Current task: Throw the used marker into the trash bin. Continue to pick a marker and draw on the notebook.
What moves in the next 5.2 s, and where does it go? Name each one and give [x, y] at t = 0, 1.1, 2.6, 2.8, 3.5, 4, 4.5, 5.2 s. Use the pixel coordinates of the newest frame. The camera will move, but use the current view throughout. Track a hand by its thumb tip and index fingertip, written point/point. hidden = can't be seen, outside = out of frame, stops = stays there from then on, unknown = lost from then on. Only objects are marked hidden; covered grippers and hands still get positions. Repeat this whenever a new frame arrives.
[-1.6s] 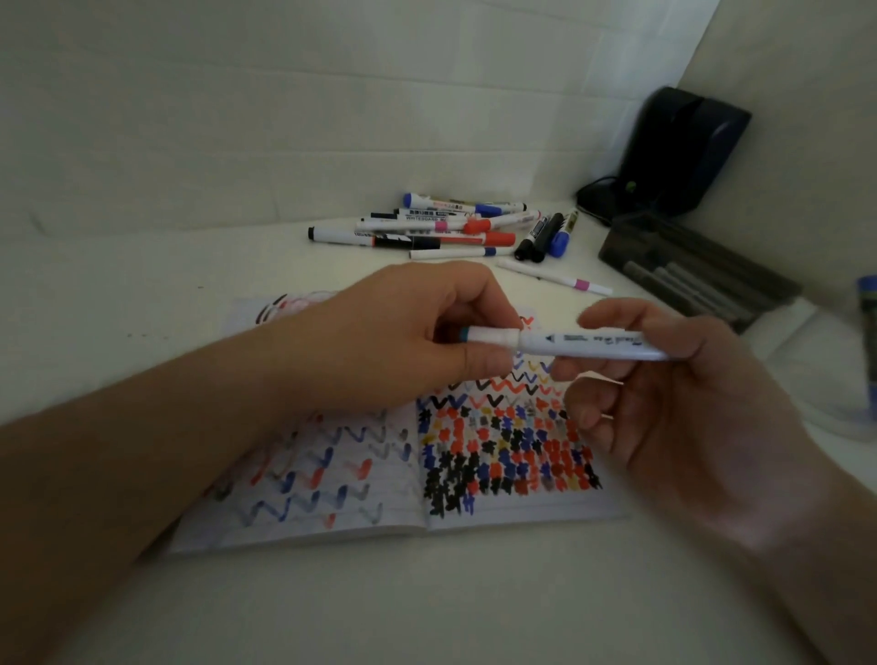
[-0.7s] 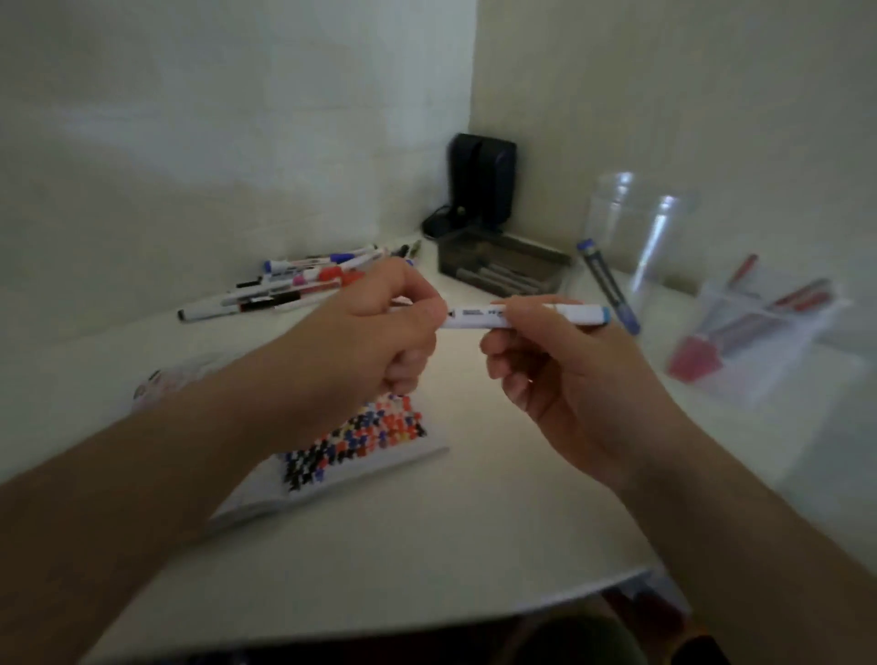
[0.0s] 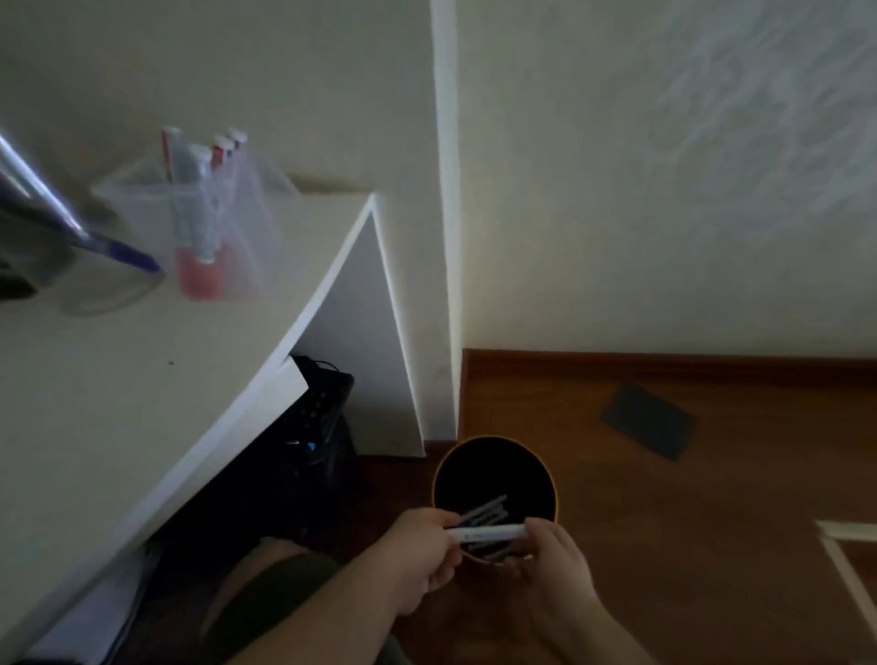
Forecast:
left hand: [450, 537]/[462, 520] outside outside outside outside outside outside outside
right hand: [525, 525]/[516, 528] outside outside outside outside outside outside outside

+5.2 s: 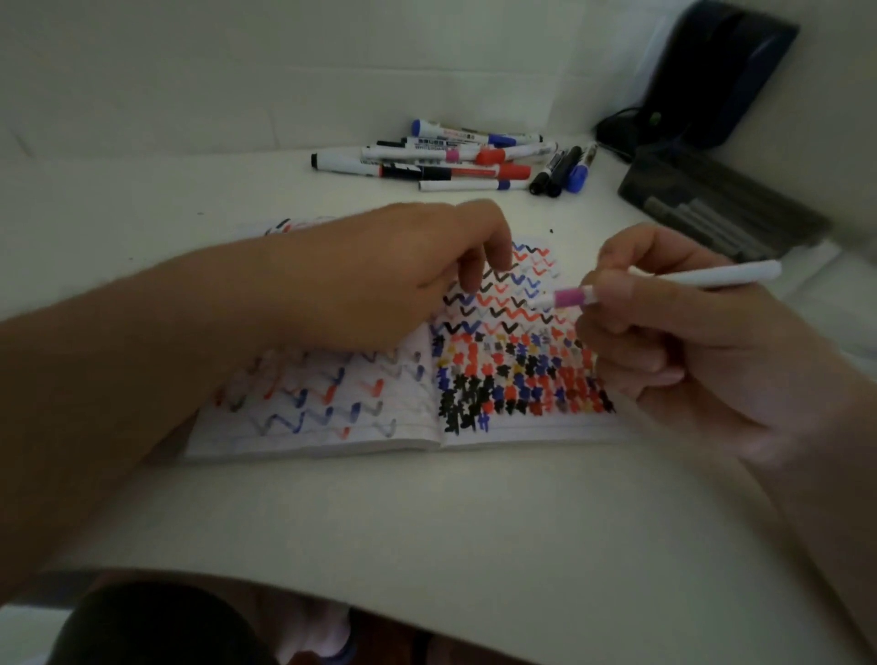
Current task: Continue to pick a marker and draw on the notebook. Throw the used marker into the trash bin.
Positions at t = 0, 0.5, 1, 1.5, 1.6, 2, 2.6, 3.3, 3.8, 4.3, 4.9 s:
thin white marker with purple band: [655, 285] [608, 263] [581, 259] [560, 263] [559, 259] [542, 269] outside outside hidden hidden hidden
left hand: [460, 262]/[508, 266] [514, 280]/[505, 266] [526, 236]/[515, 259] [526, 217]/[518, 247] [525, 207]/[517, 244] [509, 226]/[490, 264] outside outside outside [419, 184]/[429, 166] [496, 161]/[469, 164]
right hand: [599, 288]/[602, 280] [655, 276]/[626, 269] [598, 266]/[591, 266] [581, 264]/[555, 283] [578, 266]/[556, 284] [567, 261]/[556, 283] outside outside outside [541, 199]/[537, 183] [530, 197]/[543, 117]

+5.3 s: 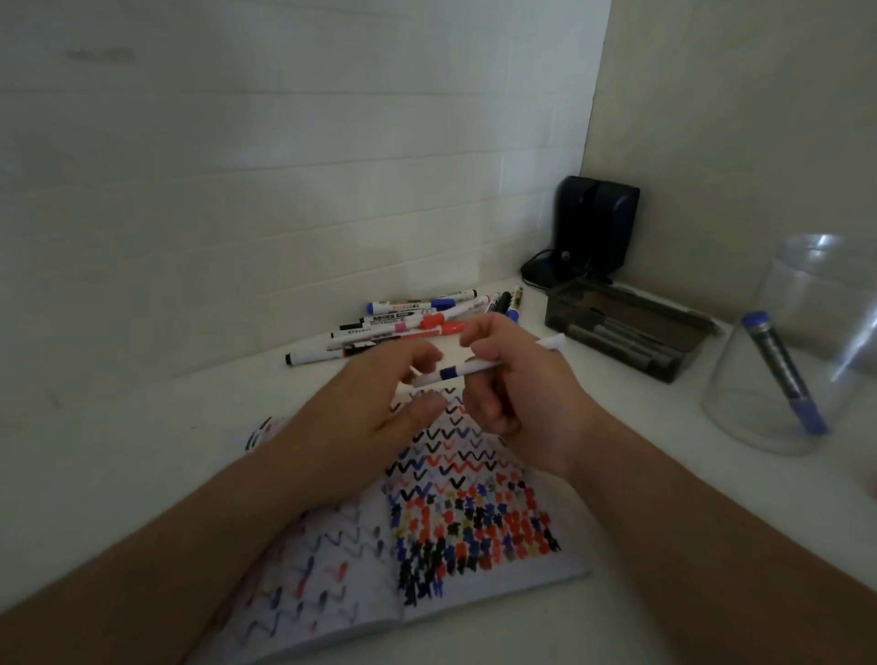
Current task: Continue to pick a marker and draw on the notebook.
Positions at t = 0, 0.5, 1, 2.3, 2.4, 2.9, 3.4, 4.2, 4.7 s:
thin white marker with blue band: [486, 361] [480, 384] [547, 395] [531, 496] [532, 494] [531, 491] [527, 496] [537, 402] [504, 414]
left hand: [446, 391]/[448, 359] [452, 395]/[442, 404] [457, 498]/[445, 454] [460, 535]/[460, 459] [461, 534]/[460, 459] [463, 537]/[462, 460] [462, 537]/[460, 457] [432, 436]/[438, 436] [438, 435]/[441, 433]
right hand: [477, 350]/[457, 350] [450, 382]/[424, 354] [472, 448]/[471, 445] [444, 544]/[489, 542] [450, 541]/[492, 538] [447, 538]/[490, 538] [429, 546]/[490, 538] [554, 403]/[495, 405] [515, 412]/[503, 426]

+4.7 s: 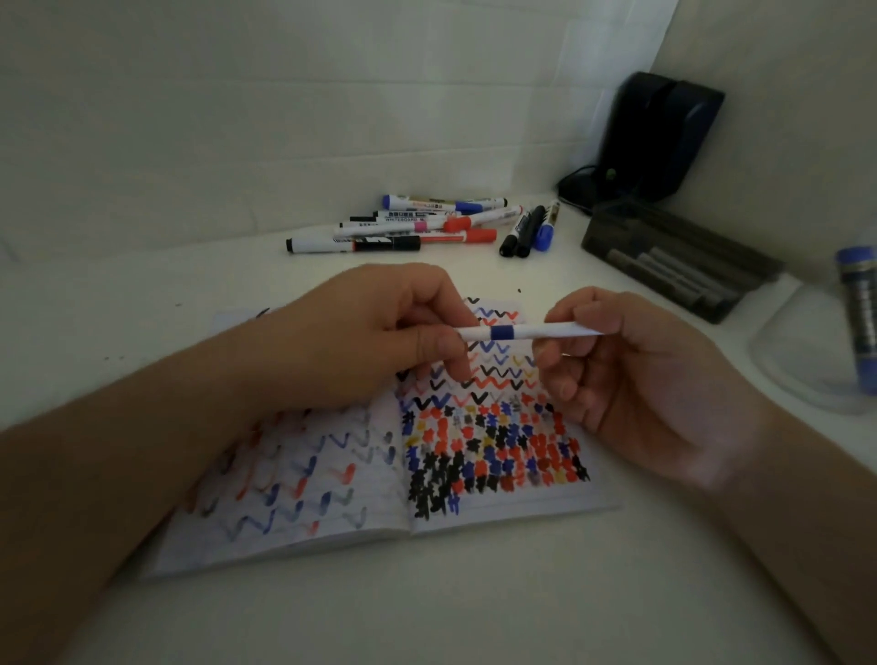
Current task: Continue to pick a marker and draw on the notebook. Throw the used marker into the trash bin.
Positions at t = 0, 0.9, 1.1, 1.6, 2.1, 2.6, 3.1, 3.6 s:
thin white marker with blue band: [540, 330] [698, 379] outside outside hidden hidden hidden hidden
thick black and white marker: [354, 244] [354, 244] [354, 244] [359, 243] [364, 243] [369, 242] [386, 251] [542, 277]
left hand: [468, 341]/[473, 339] [581, 366]/[588, 370] outside outside outside [382, 254]/[404, 233] [390, 262]/[385, 236] [502, 300]/[501, 285]
right hand: [566, 325]/[554, 337] [810, 372]/[785, 374] unknown

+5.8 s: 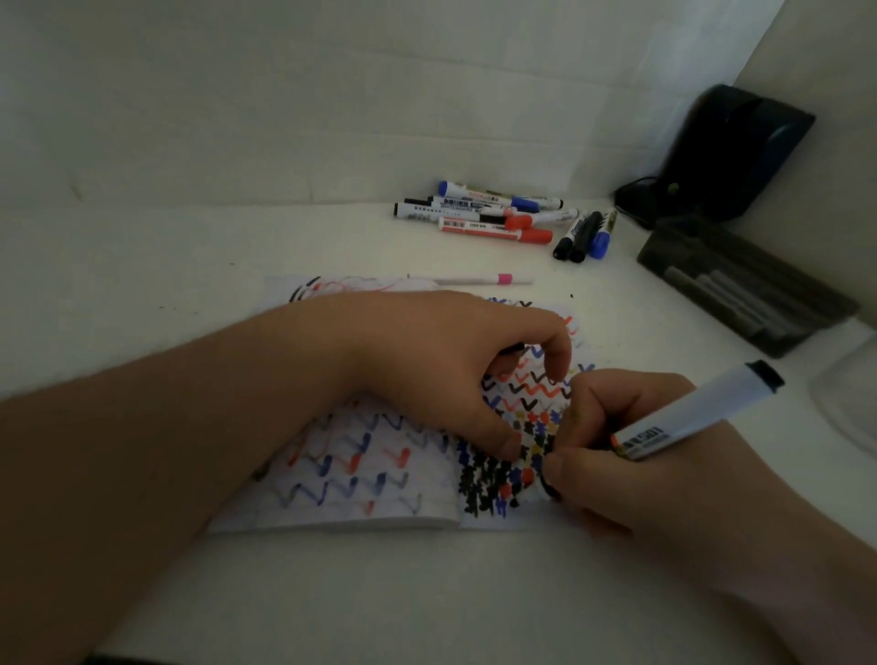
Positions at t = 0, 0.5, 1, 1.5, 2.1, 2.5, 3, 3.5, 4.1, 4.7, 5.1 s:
thick black and white marker: hidden hidden [645, 440] [649, 442] [692, 335] [645, 345] [598, 312] [591, 328] hidden outside hidden
left hand: [529, 446]/[566, 367] [531, 449]/[568, 366] [534, 451]/[574, 364] [526, 450]/[553, 350] [521, 354]/[536, 329] [518, 356]/[533, 335] [521, 258]/[543, 286] [533, 286]/[544, 317] outside outside outside

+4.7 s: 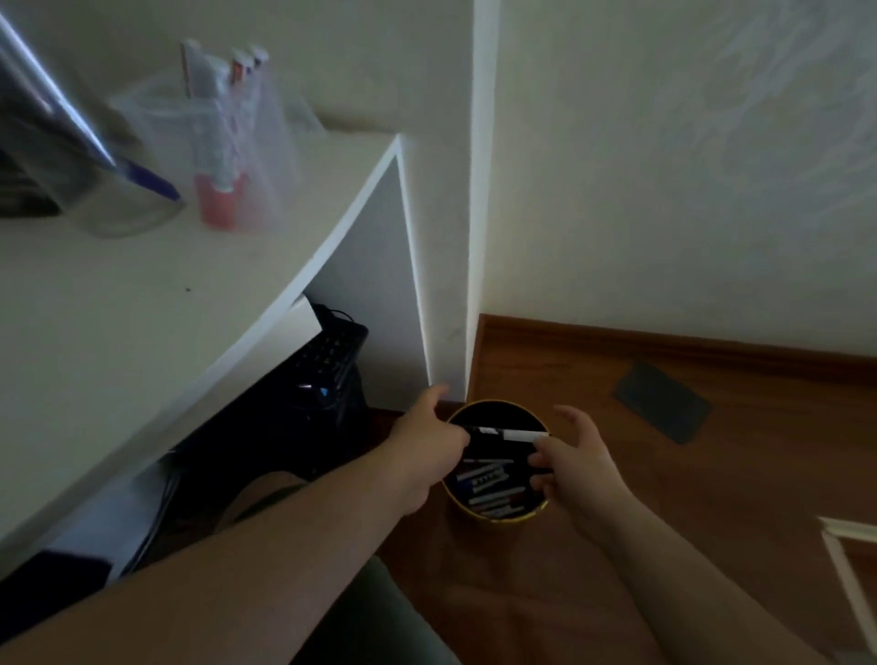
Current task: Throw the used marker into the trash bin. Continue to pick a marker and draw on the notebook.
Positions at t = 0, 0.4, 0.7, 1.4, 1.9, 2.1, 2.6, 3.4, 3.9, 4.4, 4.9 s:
left hand: [471, 437]/[457, 382] outside outside outside outside outside outside outside outside outside outside
right hand: [539, 439]/[547, 413] outside outside outside outside outside outside outside outside outside outside

